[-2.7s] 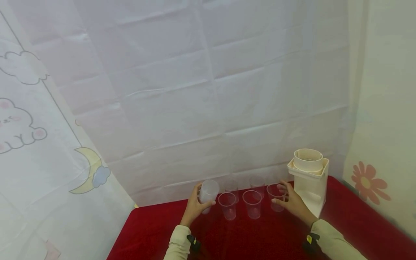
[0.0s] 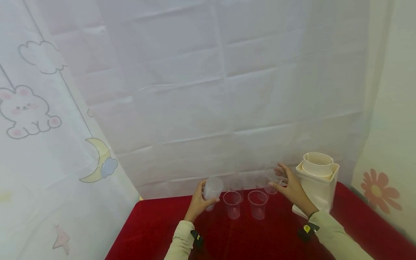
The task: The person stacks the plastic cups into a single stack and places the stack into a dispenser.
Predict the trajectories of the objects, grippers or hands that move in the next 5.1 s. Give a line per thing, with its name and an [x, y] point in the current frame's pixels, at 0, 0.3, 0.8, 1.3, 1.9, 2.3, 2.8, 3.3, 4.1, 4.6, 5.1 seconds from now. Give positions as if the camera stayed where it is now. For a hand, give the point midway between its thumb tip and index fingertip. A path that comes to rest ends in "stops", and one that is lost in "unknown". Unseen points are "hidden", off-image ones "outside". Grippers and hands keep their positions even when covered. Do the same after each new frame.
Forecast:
clear plastic cup: [274, 181] [271, 180] [267, 179] [266, 176] [261, 175] [259, 175] [256, 174] [252, 175] [244, 174] [240, 173] [237, 173]
right hand: [279, 174] [278, 173] [275, 172] [272, 171] [267, 170] [265, 170] [263, 169] [260, 170] [251, 168] [246, 167] [243, 167]

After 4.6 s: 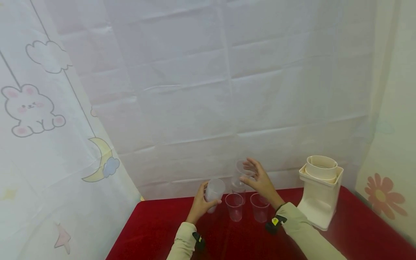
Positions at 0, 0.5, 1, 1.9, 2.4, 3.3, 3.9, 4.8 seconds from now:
clear plastic cup: [242, 175] [239, 174] [235, 175] [228, 175] [224, 178] [223, 180] stops
right hand: [249, 169] [246, 169] [241, 169] [234, 170] [231, 171] [228, 174] [228, 176] [226, 177]

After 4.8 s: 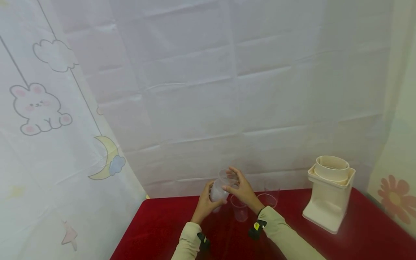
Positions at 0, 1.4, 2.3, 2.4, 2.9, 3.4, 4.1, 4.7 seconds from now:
right hand: [231, 178] [229, 182] [227, 184] [228, 185] [228, 185] [231, 183] [238, 182] [241, 181]

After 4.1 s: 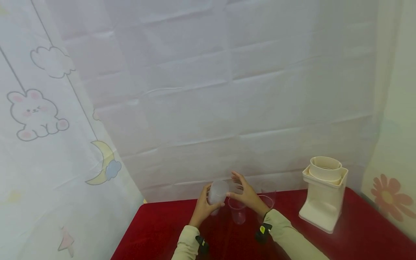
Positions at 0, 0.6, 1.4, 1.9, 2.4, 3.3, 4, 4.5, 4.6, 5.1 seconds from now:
right hand: [235, 184] [238, 183] [246, 182] [252, 181] [260, 182] [270, 187] [273, 193] [273, 198] [273, 198] [271, 202]

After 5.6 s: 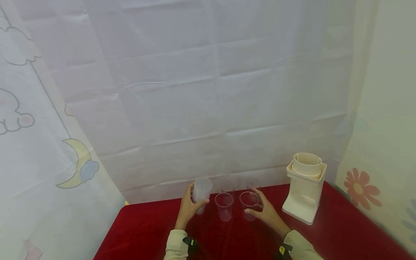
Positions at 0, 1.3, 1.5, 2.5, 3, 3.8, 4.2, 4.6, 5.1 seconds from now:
clear plastic cup: [250, 205] [249, 204] [249, 203] [249, 196] [248, 193] [247, 189] [246, 187] [245, 184] [244, 183]
right hand: [253, 199] [253, 198] [253, 197] [254, 190] [253, 187] [253, 184] [252, 182] [251, 179] [251, 178]

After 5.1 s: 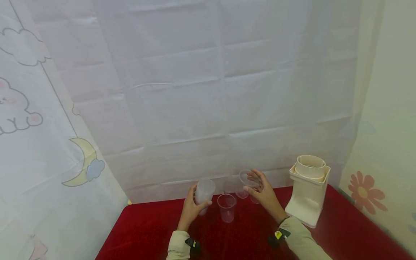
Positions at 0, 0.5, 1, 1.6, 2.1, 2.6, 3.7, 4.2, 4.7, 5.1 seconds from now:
clear plastic cup: [246, 184] [245, 183] [243, 182] [242, 181] [239, 178] [236, 177] [231, 176] [227, 175] [225, 175] [222, 174]
right hand: [253, 179] [253, 178] [251, 177] [250, 176] [247, 174] [244, 173] [239, 171] [235, 170] [232, 171] [229, 170]

